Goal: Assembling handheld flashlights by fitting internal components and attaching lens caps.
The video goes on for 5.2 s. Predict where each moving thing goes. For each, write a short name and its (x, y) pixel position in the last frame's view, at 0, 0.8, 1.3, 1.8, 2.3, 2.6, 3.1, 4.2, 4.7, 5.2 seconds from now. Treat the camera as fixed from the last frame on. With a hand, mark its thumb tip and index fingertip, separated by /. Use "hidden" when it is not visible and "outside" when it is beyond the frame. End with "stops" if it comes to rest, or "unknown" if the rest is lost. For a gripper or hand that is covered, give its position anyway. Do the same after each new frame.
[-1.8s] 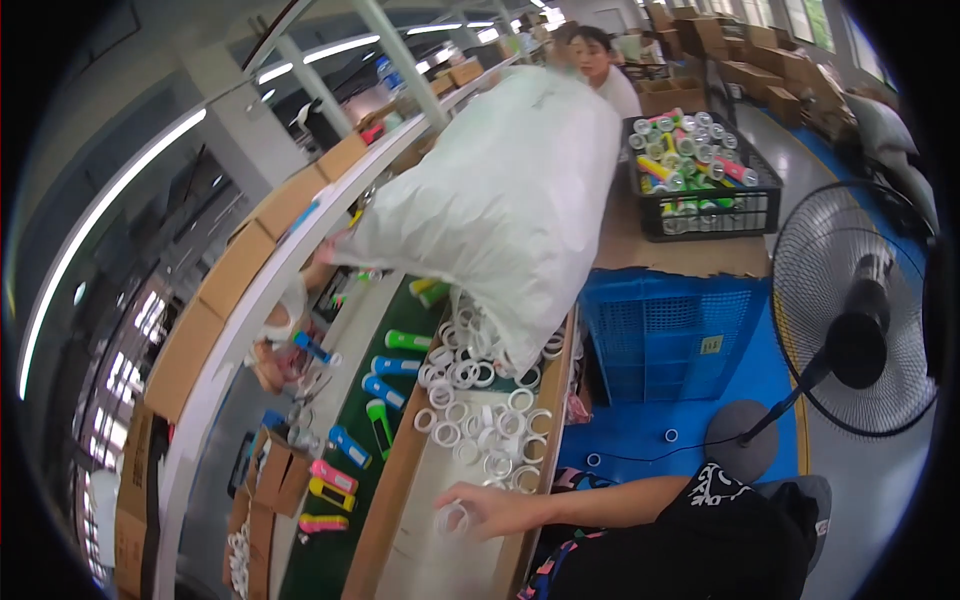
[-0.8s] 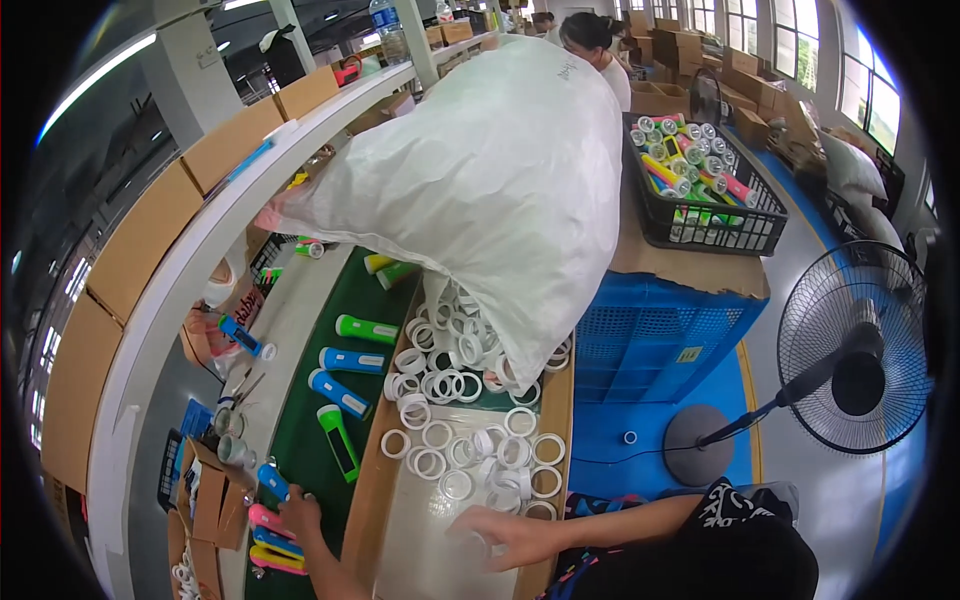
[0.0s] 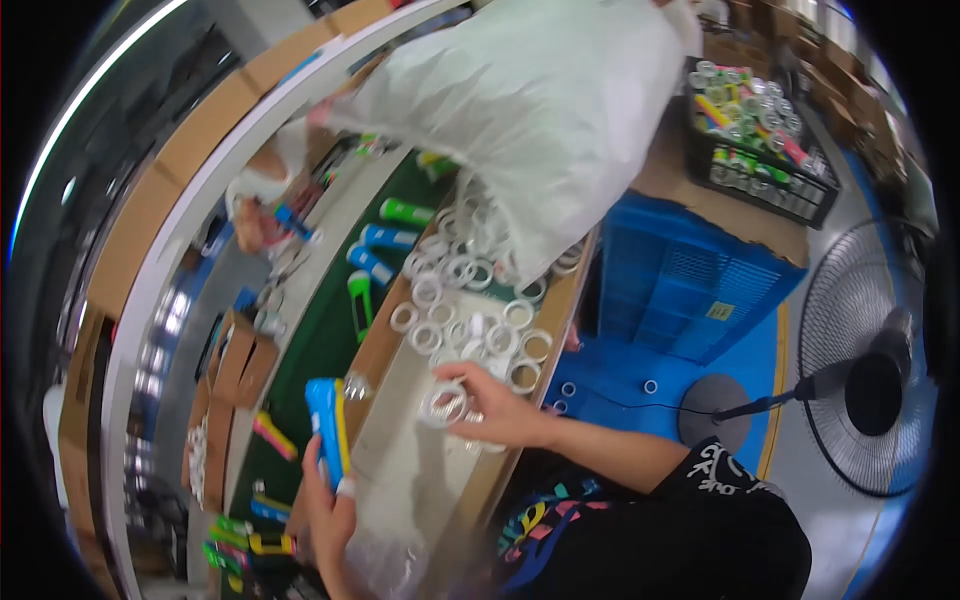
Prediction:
blue and yellow flashlight: (329, 430) (444, 401) stops
white plastic lens ring: (447, 403) (376, 486) (370, 471) (391, 463) (414, 452) (417, 476) (386, 491) (406, 472) (390, 486) (407, 463)
right hand: (455, 429)/(437, 372) (395, 492)/(352, 471) (393, 479)/(348, 452) (410, 495)/(377, 453) (422, 485)/(392, 437) (437, 498)/(398, 461) (409, 504)/(368, 476) (427, 490)/(387, 455) (408, 503)/(373, 467) (424, 485)/(390, 447)

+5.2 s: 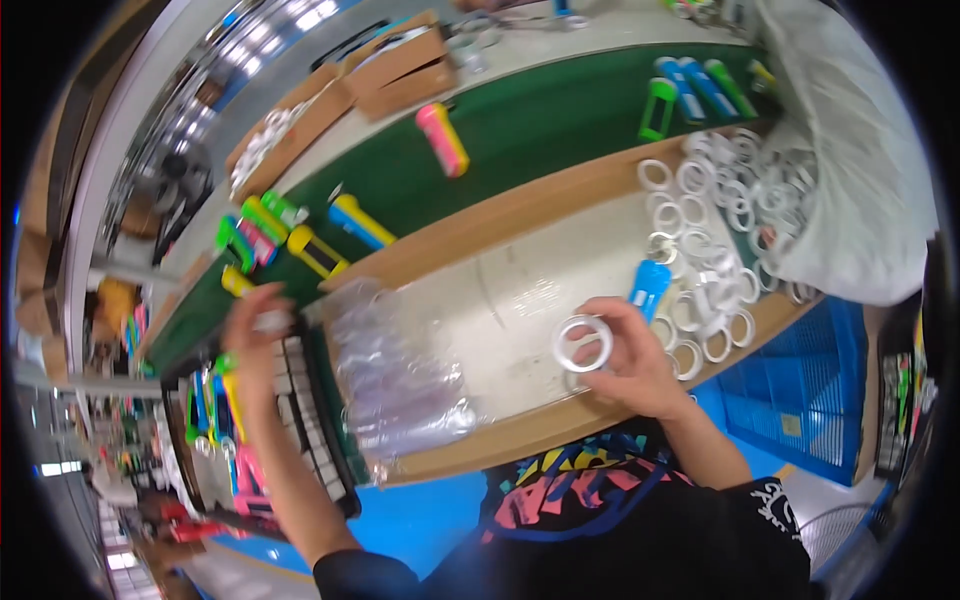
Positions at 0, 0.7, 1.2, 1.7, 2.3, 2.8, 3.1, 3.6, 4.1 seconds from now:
blue and yellow flashlight: (646, 294) (646, 294) (646, 294) (646, 294) (646, 294) (646, 294) (646, 294) (646, 294) (638, 331)
white plastic lens ring: (582, 343) (654, 342) (639, 344) (611, 386) (601, 367) (556, 349) (564, 339) (577, 336) (635, 222)
left hand: (266, 325)/(261, 294) (616, 207)/(644, 190) (386, 210)/(371, 172) unknown
right hand: (579, 380)/(578, 310) (643, 371)/(666, 307) (625, 378)/(643, 305) (597, 423)/(609, 350) (598, 403)/(604, 337) (566, 383)/(553, 322) (569, 373)/(559, 314) (588, 366)/(570, 312) (631, 263)/(655, 187)

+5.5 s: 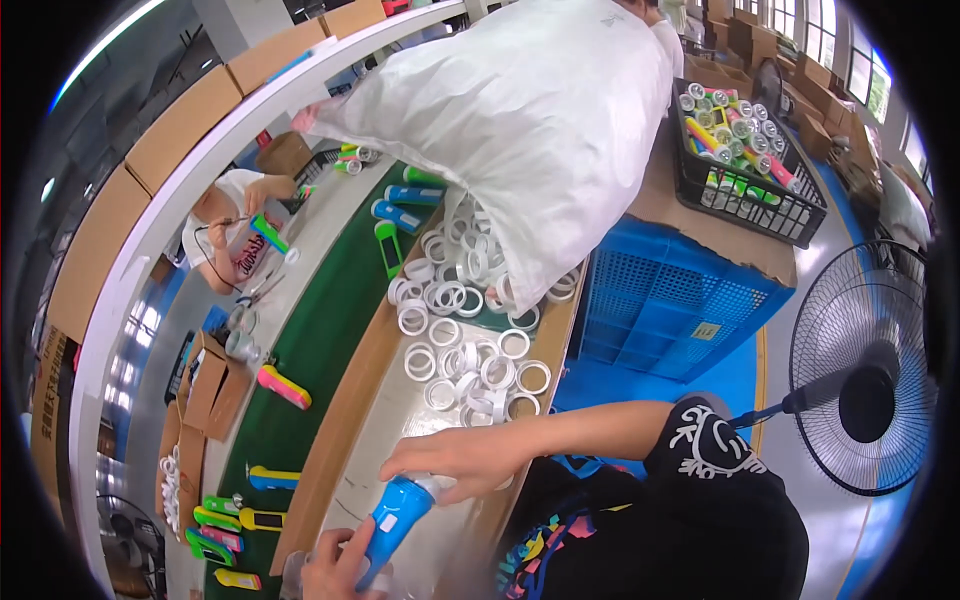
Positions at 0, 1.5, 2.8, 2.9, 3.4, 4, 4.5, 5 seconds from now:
blue and yellow flashlight: (389, 528) (414, 551) (328, 405) (318, 406) (321, 379) stops
pink and yellow flashlight: (283, 387) (283, 387) (283, 387) (283, 387) (283, 387) (283, 387) (283, 387) (310, 334)
white plastic lens ring: (426, 478) hidden (303, 367) (295, 375) (328, 346) stops
white plastic lens ring: hidden hidden hidden hidden (423, 426) (362, 477) (350, 496) (356, 422)
left hand: (375, 575)/(368, 530) (434, 584)/(420, 536) (336, 454)/(326, 444) (323, 454)/(307, 442) (363, 540)/(351, 528) (378, 553)/(366, 547) (340, 504)/(326, 494) (319, 348)/(308, 336)
right hand: (444, 499)/(392, 474) (408, 522)/(391, 524) (422, 410)/(415, 389) (435, 408)/(427, 389) (411, 447)/(402, 433) (379, 494)/(346, 462) (368, 518)/(332, 479) (359, 451)/(344, 401)

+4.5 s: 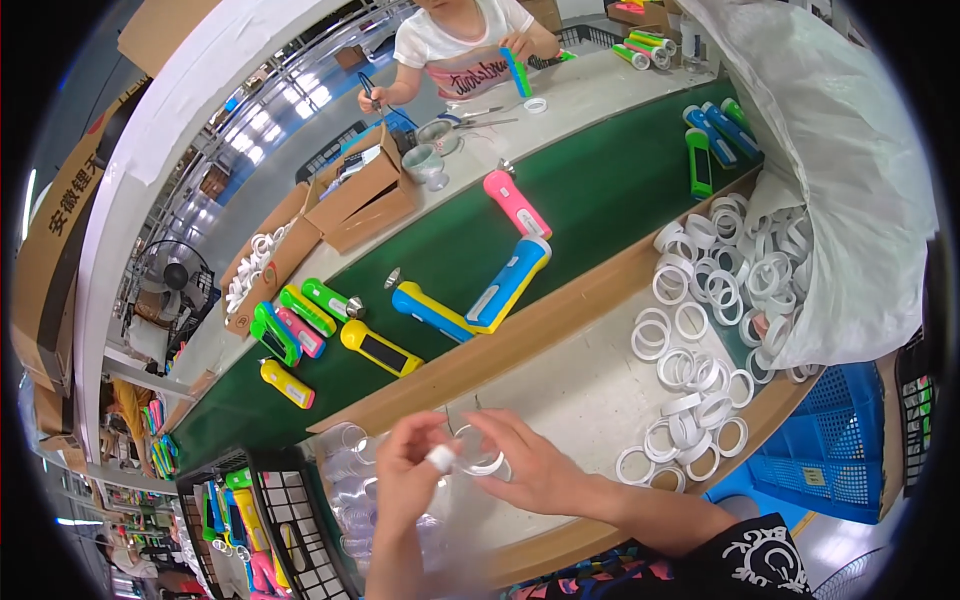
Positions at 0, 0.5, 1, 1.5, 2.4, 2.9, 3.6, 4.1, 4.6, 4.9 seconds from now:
pink and yellow flashlight: (516, 206) (524, 206) (522, 199) (469, 447) (429, 480) (476, 527) (501, 513) (536, 453) (522, 463) (534, 492)
white plastic lens ring: (478, 449) (546, 385) (546, 372) (529, 356) (505, 426) (547, 439) (565, 413) (575, 398) (558, 392) (548, 413)
left hand: (455, 442)/(445, 420) (534, 236)/(525, 211) (508, 253)/(491, 228) (423, 526)/(430, 507) (378, 536)/(379, 473) (456, 564)/(464, 513) (481, 545)/(486, 493) (495, 512)/(530, 473) (520, 512)/(506, 464) (492, 509)/(542, 497)
right hand: (480, 481)/(472, 419) (529, 408)/(556, 343) (547, 397)/(581, 321) (526, 397)/(554, 320) (505, 469)/(494, 402) (511, 500)/(495, 453) (554, 479)/(505, 457) (568, 405)/(547, 428) (569, 398)/(542, 412) (584, 416)/(538, 401)

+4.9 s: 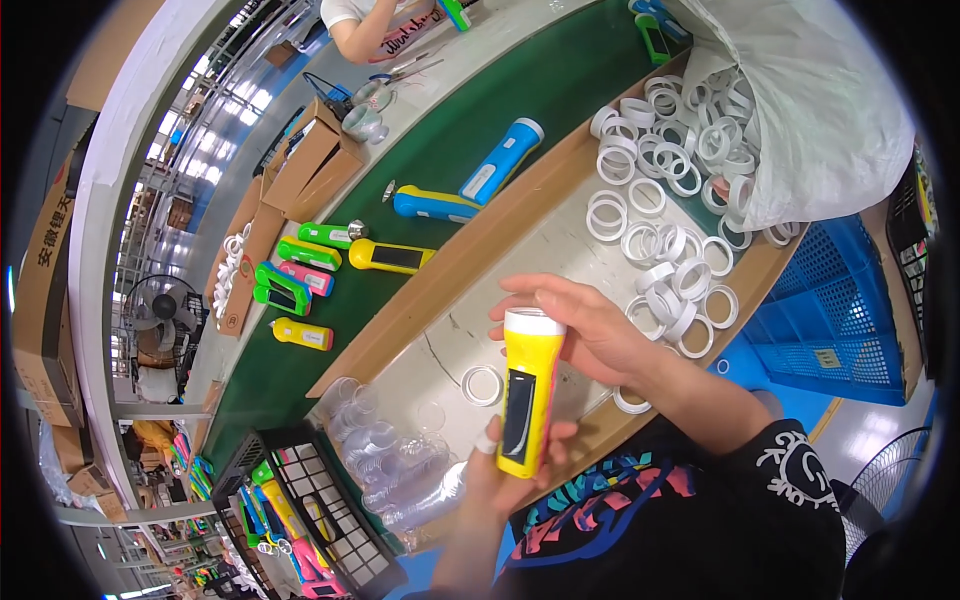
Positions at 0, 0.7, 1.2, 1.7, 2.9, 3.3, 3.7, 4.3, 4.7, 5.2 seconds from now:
pink and yellow flashlight: (528, 394) (573, 422) (567, 418) (480, 315) (507, 109) stops
blue and yellow flashlight: (435, 204) (435, 204) (435, 204) (435, 204) (435, 204) (467, 169) (409, 178) (416, 405) (416, 405) (444, 375)
white plastic lens ring: (534, 321) (570, 351) (565, 345) (479, 246) (491, 81) stops
white plastic lens ring: hidden hidden (607, 218) (609, 219) (466, 346) (495, 291) (501, 287) (468, 356) (487, 352) (512, 332)
left hand: (487, 418)/(537, 399) (579, 479)/(610, 431) (571, 475)/(598, 422) (474, 334)/(494, 334) (425, 346)/(420, 340) (473, 173)/(462, 164) (442, 210)/(429, 210) (445, 363)/(433, 342) (461, 365)/(457, 356) (479, 408)/(434, 368)
right hand: (543, 290)/(500, 290) (583, 340)/(565, 340) (583, 327)/(573, 337) (602, 253)/(609, 220) (479, 375)/(457, 319) (499, 329)/(488, 257) (503, 328)/(498, 255) (482, 382)/(448, 329) (506, 324)/(471, 343) (536, 307)/(504, 326)

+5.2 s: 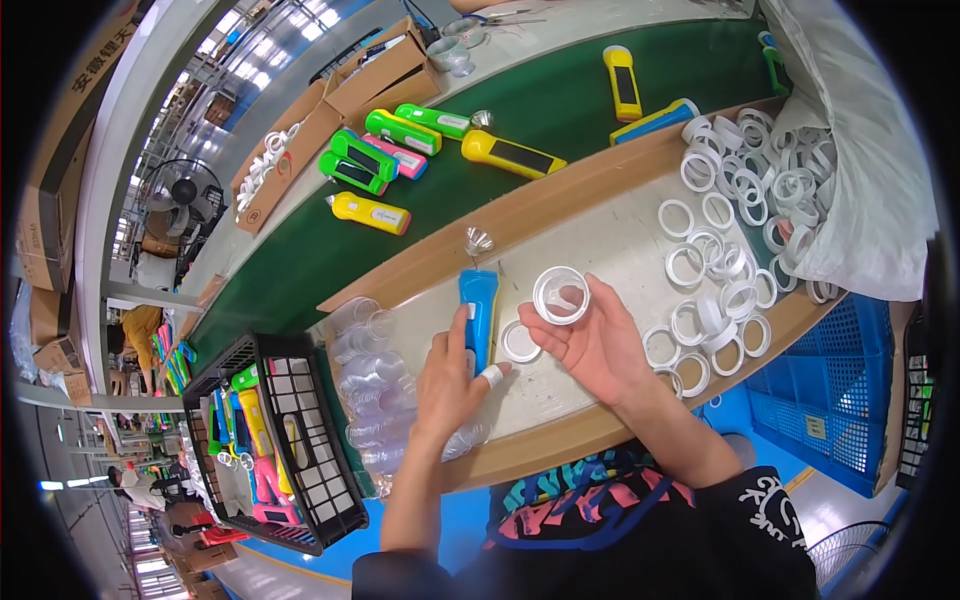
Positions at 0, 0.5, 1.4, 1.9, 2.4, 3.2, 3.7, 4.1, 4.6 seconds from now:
blue and yellow flashlight: (477, 321) (475, 376) (510, 379) (519, 387) (527, 435) (550, 461) (545, 425) (554, 404) (559, 410)
white plastic lens ring: (561, 295) (558, 299) (552, 318) (558, 322) (578, 360) (624, 457) (602, 389) (590, 356) (570, 323)
left hand: (497, 366)/(461, 312) (457, 442)/(444, 362) (468, 446)/(493, 389) (494, 434)/(501, 375) (503, 465)/(515, 408) (512, 494)/(538, 439) (518, 460)/(532, 404) (528, 432)/(539, 379) (504, 397)/(567, 395)
right hand: (592, 277)/(556, 287) (590, 281)/(550, 286) (573, 297)/(528, 301) (581, 329)/(544, 295) (562, 358)/(524, 360) (601, 468)/(553, 411) (583, 345)/(545, 328) (580, 334)/(552, 347) (614, 307)/(561, 295)

